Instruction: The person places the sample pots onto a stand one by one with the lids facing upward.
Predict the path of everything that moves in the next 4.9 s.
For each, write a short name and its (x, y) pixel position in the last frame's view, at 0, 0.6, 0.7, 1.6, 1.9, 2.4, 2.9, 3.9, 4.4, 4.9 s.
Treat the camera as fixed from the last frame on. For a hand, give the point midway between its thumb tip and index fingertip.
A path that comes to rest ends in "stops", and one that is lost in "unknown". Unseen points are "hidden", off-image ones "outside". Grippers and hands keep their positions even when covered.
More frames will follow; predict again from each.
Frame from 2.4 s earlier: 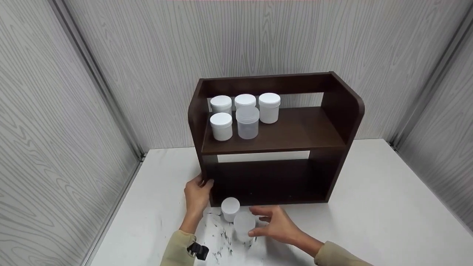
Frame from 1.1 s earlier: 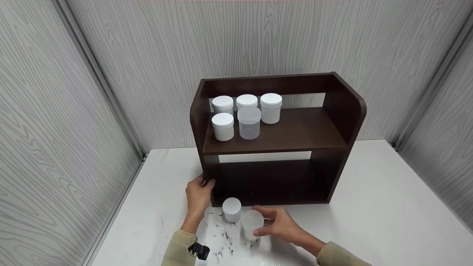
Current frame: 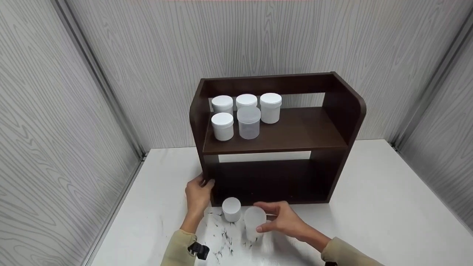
translucent plastic sample pot: (255, 222) (265, 213) (266, 211) (276, 186) (277, 179) (277, 163) (278, 145) (277, 123) stops
right hand: (252, 213) (262, 204) (263, 202) (274, 175) (275, 167) (276, 152) (275, 133) (274, 109) stops

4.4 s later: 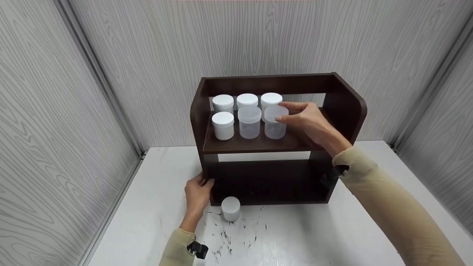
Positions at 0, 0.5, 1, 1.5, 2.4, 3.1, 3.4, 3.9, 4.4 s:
right hand: (273, 108) (272, 109) (275, 110) (290, 115) (297, 165) (280, 199) (271, 205) (257, 207) (249, 205)

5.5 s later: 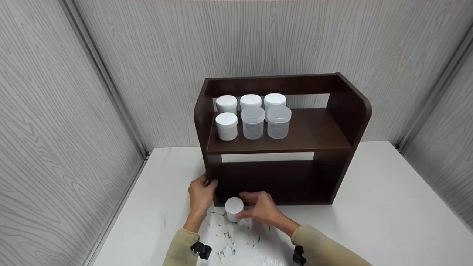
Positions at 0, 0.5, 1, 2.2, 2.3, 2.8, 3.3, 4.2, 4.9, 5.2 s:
white plastic sample pot: (234, 209) (234, 209) (236, 210) (242, 211) (244, 211) (251, 209) (261, 205) (277, 193) (288, 174) (291, 167)
right hand: (235, 200) (231, 201) (234, 202) (239, 202) (241, 202) (247, 200) (257, 196) (273, 184) (285, 165) (289, 157)

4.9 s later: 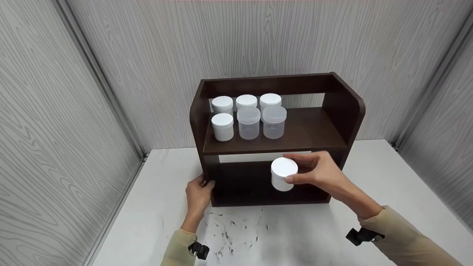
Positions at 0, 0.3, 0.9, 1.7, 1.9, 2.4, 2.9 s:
white plastic sample pot: (284, 174) (287, 167) (295, 140) (299, 125) stops
right hand: (281, 165) (284, 157) (293, 129) (297, 113) stops

